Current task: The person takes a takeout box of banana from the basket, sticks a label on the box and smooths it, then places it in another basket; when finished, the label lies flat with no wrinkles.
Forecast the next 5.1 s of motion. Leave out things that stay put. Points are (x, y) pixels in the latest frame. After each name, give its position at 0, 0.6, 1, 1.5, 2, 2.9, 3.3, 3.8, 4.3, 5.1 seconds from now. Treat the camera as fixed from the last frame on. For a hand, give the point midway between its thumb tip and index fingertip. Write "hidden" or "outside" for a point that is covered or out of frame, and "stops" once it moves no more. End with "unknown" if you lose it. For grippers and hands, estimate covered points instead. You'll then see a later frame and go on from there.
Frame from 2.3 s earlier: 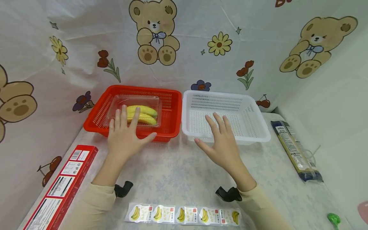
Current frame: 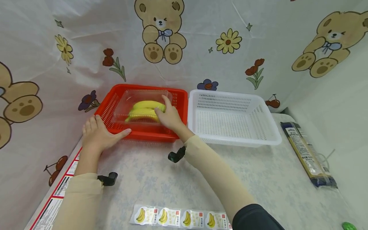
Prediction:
clear plastic box of bananas: (143, 108) (153, 99) (169, 105) (183, 120) (195, 139) (203, 169) (210, 170) (220, 166) (225, 165) (227, 164)
left hand: (113, 122) (113, 122) (114, 122) (115, 119) (152, 131) (180, 170) (188, 172) (201, 166) (207, 162) (210, 163)
right hand: (160, 100) (178, 92) (196, 100) (216, 117) (229, 137) (235, 170) (239, 178) (249, 173) (254, 170) (262, 171)

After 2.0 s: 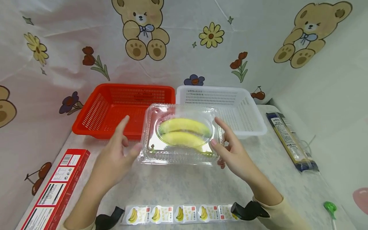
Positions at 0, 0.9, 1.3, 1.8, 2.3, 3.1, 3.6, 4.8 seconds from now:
clear plastic box of bananas: (182, 135) (191, 164) (198, 165) (209, 160) (213, 158) (215, 157) stops
left hand: (136, 130) (168, 167) (177, 168) (190, 161) (196, 157) (199, 158) (231, 197) (232, 212)
right hand: (215, 131) (223, 163) (227, 170) (237, 165) (242, 161) (249, 162) (260, 185) (240, 210)

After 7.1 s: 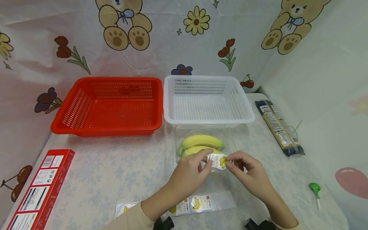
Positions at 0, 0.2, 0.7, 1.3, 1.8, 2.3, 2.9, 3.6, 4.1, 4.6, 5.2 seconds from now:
clear plastic box of bananas: (205, 148) (205, 148) (205, 148) (205, 148) (205, 148) (205, 148) (205, 148) (205, 148) (205, 148) (206, 150) (198, 161)
white banana label sticker: (217, 161) (215, 152) (207, 140) (206, 140) (206, 141) (205, 141) (205, 142) (205, 142) (205, 142) (206, 142) (200, 155)
left hand: (216, 157) (213, 148) (205, 138) (203, 140) (200, 145) (201, 146) (199, 146) (185, 145) (184, 148) (185, 147) (176, 157)
right hand: (230, 164) (226, 154) (215, 141) (213, 142) (215, 143) (215, 144) (216, 146) (242, 120) (248, 111) stops

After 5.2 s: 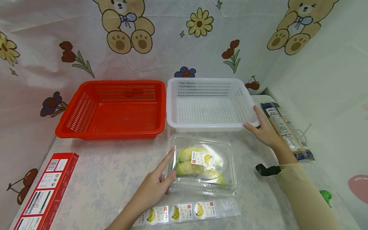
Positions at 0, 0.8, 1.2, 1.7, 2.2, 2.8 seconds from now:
clear plastic box of bananas: (201, 166) (193, 157) (198, 124) (207, 104) (209, 102) (211, 107)
white banana label sticker: (203, 160) (191, 147) (193, 115) (205, 93) (209, 90) (212, 98)
left hand: (178, 162) (157, 155) (161, 122) (181, 97) (191, 90) (197, 94)

